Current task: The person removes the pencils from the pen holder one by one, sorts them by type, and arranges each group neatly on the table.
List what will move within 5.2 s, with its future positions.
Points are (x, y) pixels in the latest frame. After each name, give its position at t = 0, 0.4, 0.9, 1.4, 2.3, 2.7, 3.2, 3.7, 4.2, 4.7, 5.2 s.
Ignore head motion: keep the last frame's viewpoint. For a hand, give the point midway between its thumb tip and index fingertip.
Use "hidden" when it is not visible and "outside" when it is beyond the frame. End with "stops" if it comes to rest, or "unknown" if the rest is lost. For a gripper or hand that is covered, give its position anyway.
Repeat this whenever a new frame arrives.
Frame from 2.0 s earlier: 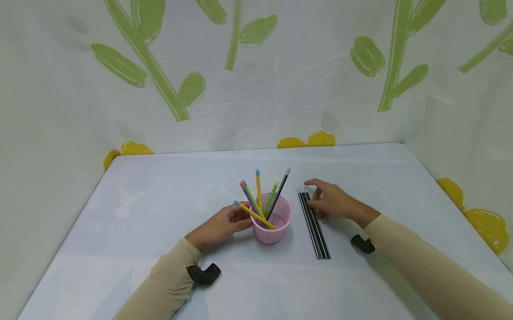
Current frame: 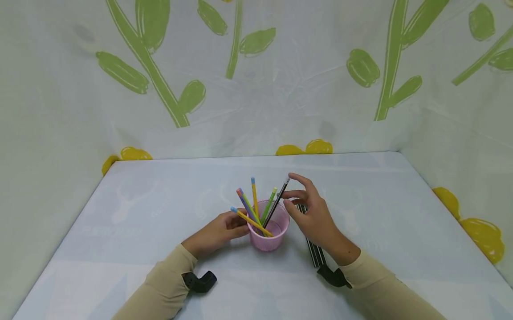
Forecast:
black pencil with silver tip: (276, 204) (278, 207) (286, 204) (303, 195) (318, 189) (316, 191) (314, 201) (313, 215) (317, 222) (318, 228) (319, 229)
right hand: (285, 189) (287, 193) (297, 184) (319, 172) (333, 159) (325, 160) (315, 168) (306, 182) (307, 190) (306, 197) (305, 200)

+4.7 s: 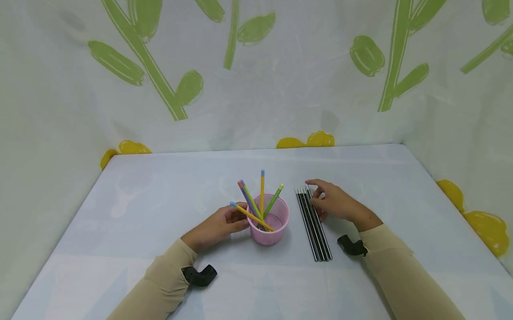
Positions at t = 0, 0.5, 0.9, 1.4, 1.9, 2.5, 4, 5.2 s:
left hand: (252, 218) (252, 218) (253, 217) (253, 217) (252, 218) (253, 218) (224, 203) (231, 206)
right hand: (307, 191) (306, 194) (306, 194) (306, 195) (304, 192) (280, 197) (270, 210) (269, 212)

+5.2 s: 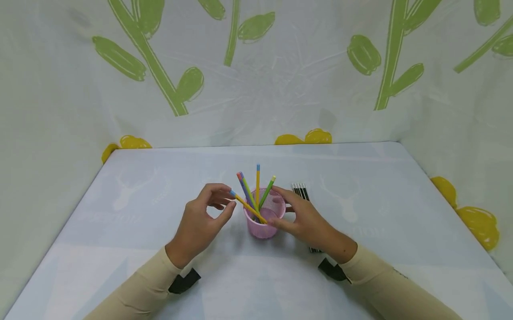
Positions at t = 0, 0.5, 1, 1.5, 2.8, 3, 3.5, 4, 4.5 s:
yellow pencil with blue cap: (249, 208) (251, 206) (255, 204) (257, 212) (226, 187) (225, 188) (231, 200) (238, 217) (237, 223)
left hand: (230, 199) (235, 198) (244, 192) (247, 197) (206, 163) (202, 162) (221, 170) (238, 186) (237, 195)
right hand: (266, 205) (266, 205) (268, 208) (270, 215) (273, 216) stops

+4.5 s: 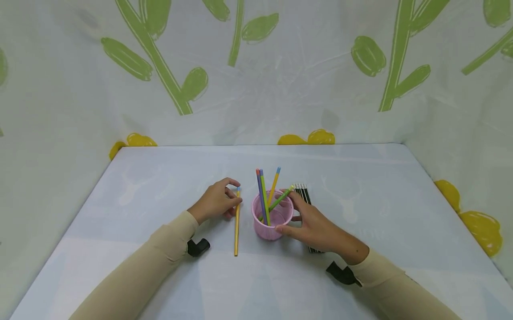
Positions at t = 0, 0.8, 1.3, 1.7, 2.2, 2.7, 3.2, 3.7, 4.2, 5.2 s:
purple pencil with orange cap: (261, 197) (261, 197) (261, 197) (261, 197) (261, 197) (262, 197) (259, 199) (258, 196) (253, 194) (230, 184)
left hand: (240, 193) (240, 196) (237, 178) (249, 176) (259, 180) (258, 183) (256, 184) (251, 180) (243, 175) (211, 159)

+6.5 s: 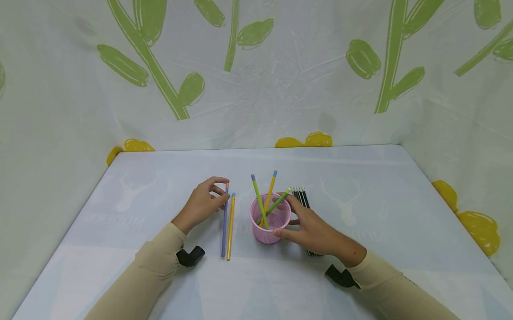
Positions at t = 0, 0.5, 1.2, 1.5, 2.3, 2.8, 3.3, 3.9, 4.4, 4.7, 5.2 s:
left hand: (227, 189) (232, 195) (232, 197) (232, 198) (232, 196) (243, 182) (249, 185) (255, 191) (255, 192) stops

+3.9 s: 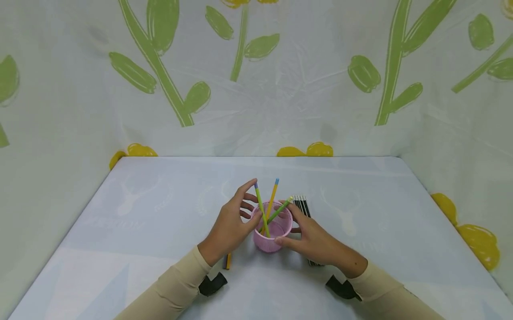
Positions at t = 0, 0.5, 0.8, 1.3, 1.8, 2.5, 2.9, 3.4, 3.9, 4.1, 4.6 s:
lime green pencil with purple cap: (262, 210) (263, 210) (264, 212) (262, 213) (259, 209) (236, 189) (227, 189) (228, 199) (229, 211) (229, 215) (227, 222)
left hand: (259, 197) (259, 198) (260, 199) (259, 201) (254, 194) (220, 168) (213, 163) (221, 171) (229, 183) (232, 187) (231, 195)

